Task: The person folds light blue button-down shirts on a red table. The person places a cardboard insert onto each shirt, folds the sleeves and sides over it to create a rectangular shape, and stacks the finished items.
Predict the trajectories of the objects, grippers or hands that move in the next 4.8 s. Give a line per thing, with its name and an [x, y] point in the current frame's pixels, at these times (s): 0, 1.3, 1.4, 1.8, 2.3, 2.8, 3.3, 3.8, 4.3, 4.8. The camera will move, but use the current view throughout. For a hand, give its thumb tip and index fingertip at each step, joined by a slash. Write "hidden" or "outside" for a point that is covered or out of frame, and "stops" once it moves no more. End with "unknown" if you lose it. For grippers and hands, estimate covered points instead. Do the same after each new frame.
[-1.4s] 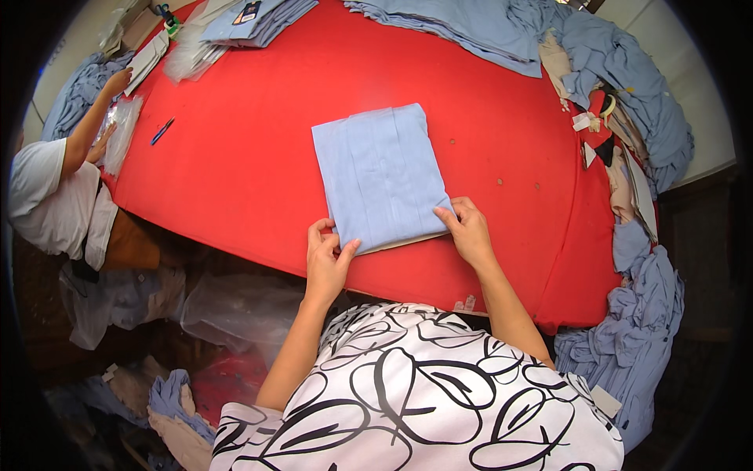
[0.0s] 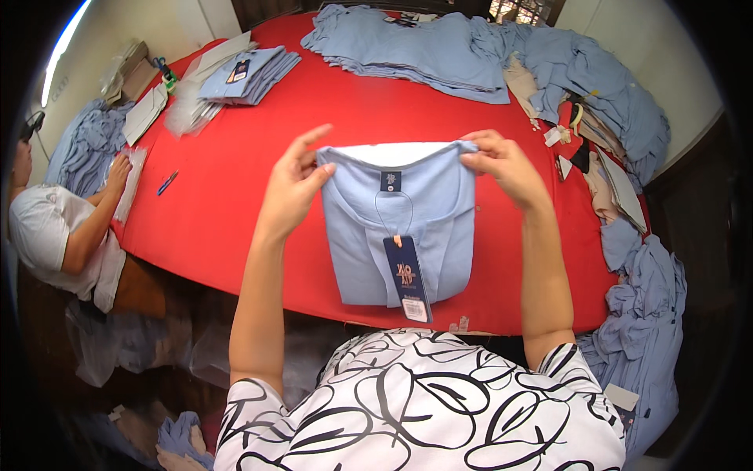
left hand: [332, 166]/[335, 145] [356, 174]/[356, 169] stops
right hand: [466, 155]/[461, 147] [438, 180]/[437, 172] stops

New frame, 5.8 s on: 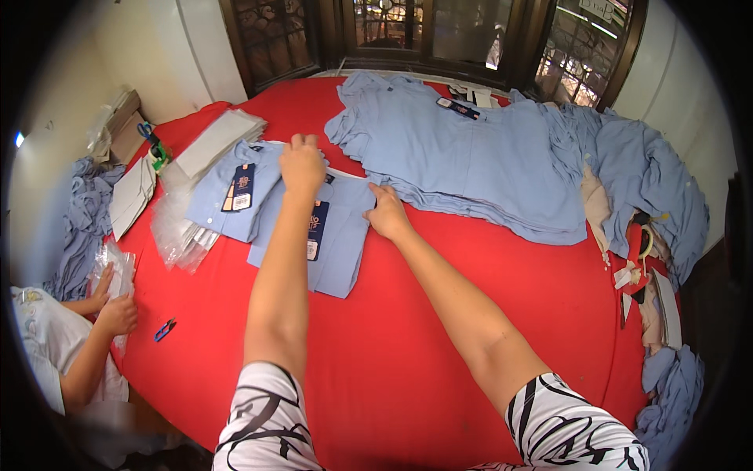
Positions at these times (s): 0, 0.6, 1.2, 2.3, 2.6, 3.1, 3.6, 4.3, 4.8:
light blue button-down shirt: [459, 153] [461, 147] [496, 225] [491, 446] [505, 449] [499, 360] [467, 357] [481, 381] [475, 379]
left hand: [320, 157]/[314, 144] [388, 222]/[376, 192] [424, 381]/[416, 366] [552, 438]/[550, 412] [449, 463]/[458, 449] [344, 229]/[268, 152] outside [370, 448]/[360, 432] [408, 373]/[396, 344]
right hand: [366, 213]/[371, 183] [482, 190]/[486, 188] [551, 334]/[556, 330] [564, 422]/[569, 409] [596, 445]/[603, 432] [640, 292]/[650, 268] [559, 414]/[573, 405] [583, 417]/[596, 403] [589, 342]/[603, 325]

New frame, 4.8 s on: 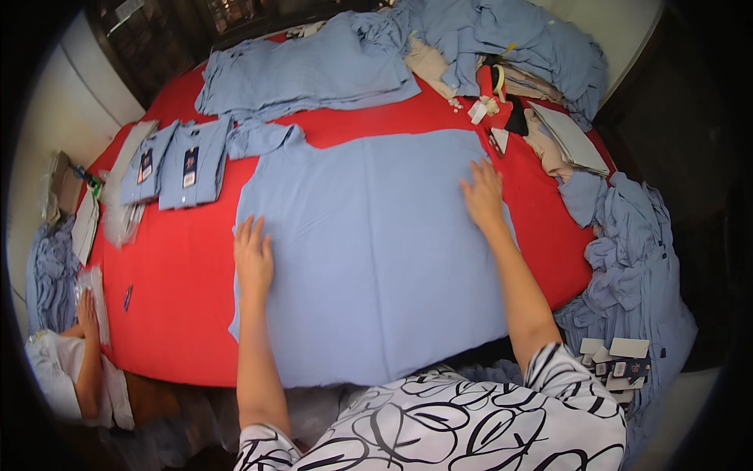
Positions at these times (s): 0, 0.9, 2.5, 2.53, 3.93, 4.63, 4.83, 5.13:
light blue button-down shirt: [371, 253] [362, 241] [362, 241] [362, 241] [366, 245] [368, 271] [370, 274] [376, 274]
tan cardboard insert: [569, 137] [568, 132] [274, 270] [274, 269] [273, 268] [224, 282] stops
left hand: [271, 243]/[257, 223] [226, 205]/[212, 202] [282, 272]/[249, 262] [283, 272]/[249, 262] [284, 274]/[253, 257] [252, 291]/[234, 261] [256, 293]/[251, 265] [252, 291]/[252, 280]
right hand: [461, 181]/[472, 161] [560, 136]/[563, 135] [280, 213]/[268, 211] [281, 214]/[269, 211] [288, 160]/[288, 143] [266, 285]/[252, 271] [352, 190]/[329, 177] [480, 168]/[478, 162]

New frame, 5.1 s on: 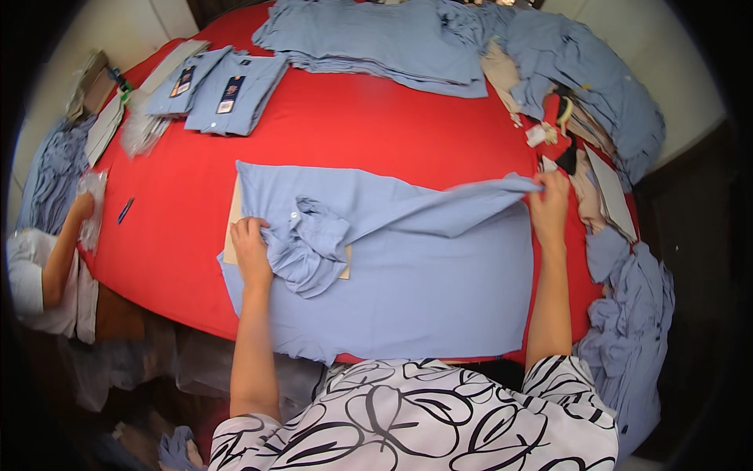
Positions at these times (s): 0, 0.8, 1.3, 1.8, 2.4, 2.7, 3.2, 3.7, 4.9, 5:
light blue button-down shirt: [388, 259] [378, 263] [362, 263] [369, 266] [365, 263] [368, 232] [394, 230] [379, 220] [363, 219] [362, 218]
left hand: [260, 235]/[264, 224] [273, 253]/[262, 223] [275, 251]/[266, 226] [281, 249]/[268, 230] [253, 219]/[262, 226] [264, 241]/[255, 229] [263, 221]/[257, 216] [252, 215]/[243, 216] [258, 205]/[263, 187] [258, 205]/[265, 188]
right hand: [531, 193]/[532, 186] [498, 215]/[517, 197] [306, 262]/[312, 244] [411, 231]/[417, 212] [302, 324]/[300, 320] [418, 243]/[429, 230] [541, 235]/[543, 232] [482, 227]/[494, 206] [422, 232]/[422, 217] [405, 226]/[406, 211]

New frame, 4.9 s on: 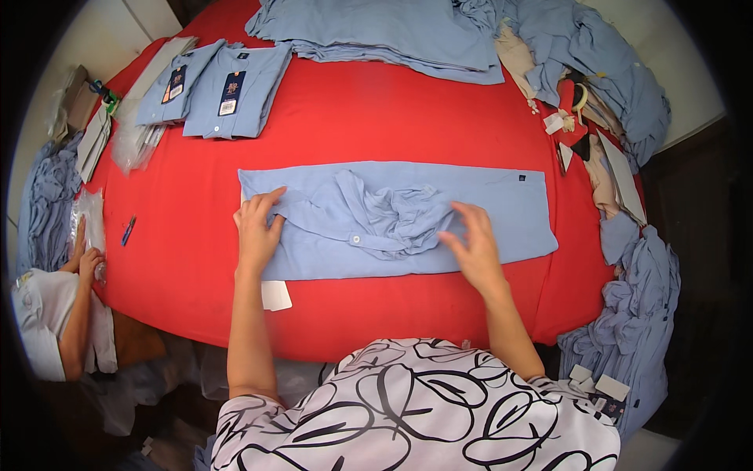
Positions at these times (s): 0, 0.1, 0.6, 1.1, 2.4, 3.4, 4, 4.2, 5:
light blue button-down shirt: [394, 221] [393, 220] [396, 223] [378, 223] [358, 226] [336, 236] [349, 248] [353, 250] [363, 257]
tan cardboard insert: [250, 236] [250, 236] [250, 236] [250, 236] [250, 236] [250, 236] [250, 236] [250, 236] [355, 336]
left hand: [278, 214]/[281, 195] [277, 213]/[283, 195] [403, 242]/[413, 216] [396, 229]/[400, 201] [449, 237]/[425, 209] [295, 259]/[279, 262] [321, 279]/[299, 284] [323, 284]/[300, 290] [303, 289]/[298, 296]
right hand: [455, 230]/[454, 216] [437, 225]/[437, 210] [529, 230]/[553, 224] [471, 221]/[485, 191] [457, 222]/[456, 219] [357, 211]/[361, 168] [368, 184]/[369, 182] [410, 166]/[408, 172] [397, 311]/[403, 294]

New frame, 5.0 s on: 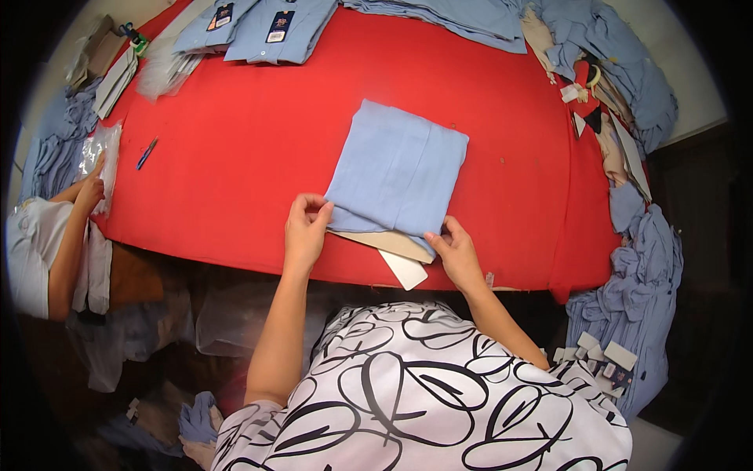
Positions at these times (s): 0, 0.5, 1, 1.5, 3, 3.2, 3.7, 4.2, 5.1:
folded light blue shirt with tag: [282, 27] [282, 27] [282, 27] [282, 27] [282, 27] [278, 26] [304, 65] [206, 10] [222, 1]
light blue button-down shirt: [397, 177] [409, 167] [408, 174] [408, 175] [281, 25] [281, 12] [309, 51] outside outside
tan cardboard insert: [388, 243] [418, 233] hidden hidden hidden hidden hidden hidden hidden
light blue button-down shirt: [447, 14] [447, 14] [447, 14] [447, 14] [447, 14] [447, 14] [447, 14] [447, 14] outside
left hand: [333, 203]/[325, 213] [368, 218]/[361, 213] [373, 227]/[362, 222] [365, 237]/[348, 226] [273, 1]/[265, 1] outside/[237, 8] [268, 47]/[283, 53] outside [255, 5]/outside
right hand: [424, 235]/[430, 222] [462, 215]/[466, 208] [456, 216]/[466, 224] [453, 229]/[468, 220] [313, 7]/[343, 6] [310, 15]/[339, 4] [348, 64]/[354, 45] outside [407, 43]/[414, 43]

